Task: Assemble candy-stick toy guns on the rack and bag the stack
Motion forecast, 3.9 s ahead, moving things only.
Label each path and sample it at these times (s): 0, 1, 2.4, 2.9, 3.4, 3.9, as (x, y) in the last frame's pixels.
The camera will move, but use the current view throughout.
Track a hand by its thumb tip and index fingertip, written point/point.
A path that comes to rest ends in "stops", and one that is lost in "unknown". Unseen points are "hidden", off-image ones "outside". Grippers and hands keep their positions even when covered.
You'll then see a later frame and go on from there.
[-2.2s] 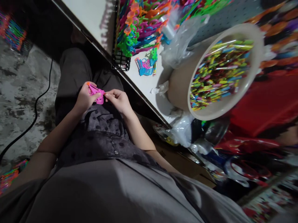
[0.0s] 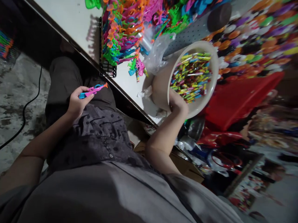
blue and pink toy gun pair: (92, 91) (91, 99) (72, 91) (84, 89) (87, 91) (132, 75)
yellow-capped candy stick: hidden (94, 86) (90, 88) (97, 88) (99, 91) (138, 83)
left hand: (93, 94)/(89, 91) (99, 102)/(96, 102) (72, 87)/(68, 89) (88, 87)/(83, 88) (91, 91)/(85, 90) (89, 86)/(88, 84)
right hand: (164, 87)/(161, 90) (108, 88)/(106, 89) (92, 91)/(93, 88) (94, 90)/(91, 85) (95, 93)/(93, 92) (136, 84)/(134, 82)

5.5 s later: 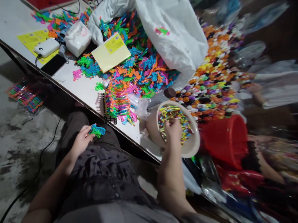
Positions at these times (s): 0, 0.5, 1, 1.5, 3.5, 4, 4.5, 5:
green and blue toy gun pair: (97, 131) (90, 132) (89, 133) (92, 137) (139, 111) stops
green toy gun: (100, 87) (100, 87) (100, 87) (100, 87) (100, 87) (100, 100) (88, 121) (93, 148)
red-tipped candy stick: hidden hidden hidden (107, 136) (143, 119) (143, 119) hidden hidden
left hand: (95, 135)/(96, 129) (88, 132)/(86, 130) (87, 133)/(84, 128) (98, 138)/(92, 133) (102, 98)/(100, 93) (102, 112)/(99, 103) (89, 122)/(86, 116) (90, 146)/(87, 150)
right hand: (162, 122)/(162, 122) (159, 129)/(160, 128) (160, 128)/(162, 127) (104, 142)/(104, 134) unknown

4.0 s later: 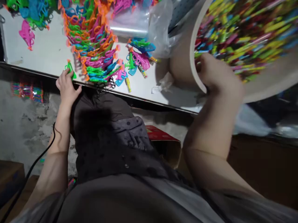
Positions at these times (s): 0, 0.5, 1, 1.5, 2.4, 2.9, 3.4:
green toy gun: (71, 69) (69, 108) (85, 136) (87, 127) stops
yellow-capped candy stick: hidden hidden (94, 128) (96, 124) (95, 121) (96, 120) (97, 122)
left hand: (84, 85)/(75, 73) (71, 109)/(65, 103) (84, 133)/(84, 136) (90, 130)/(86, 123) (92, 122)/(88, 119) stops
right hand: (182, 69)/(191, 67) (227, 58)/(240, 46) (91, 134)/(90, 127) (92, 130)/(95, 127) (93, 124)/(98, 118) (94, 123)/(97, 119) (93, 126)/(96, 121)

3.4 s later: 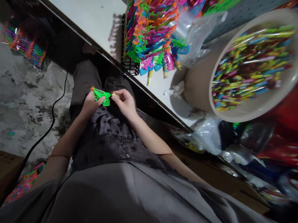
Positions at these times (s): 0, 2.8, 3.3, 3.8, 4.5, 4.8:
green toy gun: (102, 96) (83, 80) (81, 66) (88, 73) (110, 92) (110, 95)
red-tipped candy stick: hidden hidden hidden hidden (122, 92) (120, 98)
left hand: (106, 97)/(103, 92) (84, 77)/(90, 80) (81, 62)/(86, 65) (93, 76)/(88, 75) (115, 95)/(110, 95) (114, 97)/(109, 99)

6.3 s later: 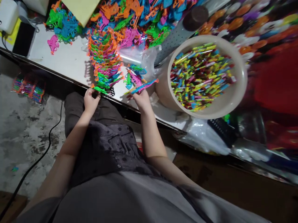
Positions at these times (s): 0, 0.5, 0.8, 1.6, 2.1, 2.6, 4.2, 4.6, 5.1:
blue and pink toy gun pair: (142, 87) (121, 84) (118, 87) (115, 83) (114, 82) (113, 77) (112, 82) stops
green toy gun: (100, 90) (95, 86) (97, 87) (103, 85) (102, 85) (102, 81) (100, 85) (98, 85) (98, 85)
left hand: (99, 94)/(95, 94) (98, 92)/(94, 90) (100, 91)/(95, 90) (102, 91)/(98, 90) (100, 91)/(98, 89) (100, 87)/(99, 84) (98, 90)/(96, 87) (97, 90)/(95, 85) (96, 90)/(93, 86)
right hand: (128, 91)/(131, 91) (116, 90)/(117, 89) (113, 91)/(116, 88) (111, 88)/(114, 85) (111, 85)/(114, 85) (112, 83)/(114, 77) unknown

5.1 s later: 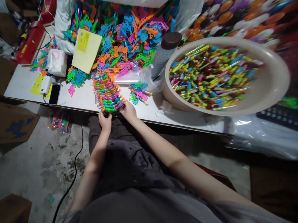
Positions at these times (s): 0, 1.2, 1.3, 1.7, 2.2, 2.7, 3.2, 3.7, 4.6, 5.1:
green and blue toy gun pair: (139, 86) (139, 86) (139, 86) (141, 92) (141, 98) (114, 133) (104, 133) (101, 118) (110, 115) (114, 113)
green and blue toy gun pair: (134, 98) (134, 98) (134, 98) (134, 98) (134, 98) (134, 98) (137, 100) (149, 97) (126, 110) (125, 109)
left hand: (109, 114)/(106, 112) (100, 121)/(92, 115) (102, 124)/(95, 117) (115, 126)/(116, 122) (114, 121)/(116, 121) (128, 140)/(126, 137) (116, 135)/(114, 133) (111, 115)/(107, 116) unknown
right hand: (119, 109)/(120, 106) (142, 104)/(143, 96) (144, 105)/(144, 99) (144, 104)/(144, 100) (148, 105)/(149, 102) (126, 142)/(131, 140) (142, 107)/(146, 105) (137, 105)/(138, 105) (122, 110)/(124, 108) (122, 110)/(124, 109)

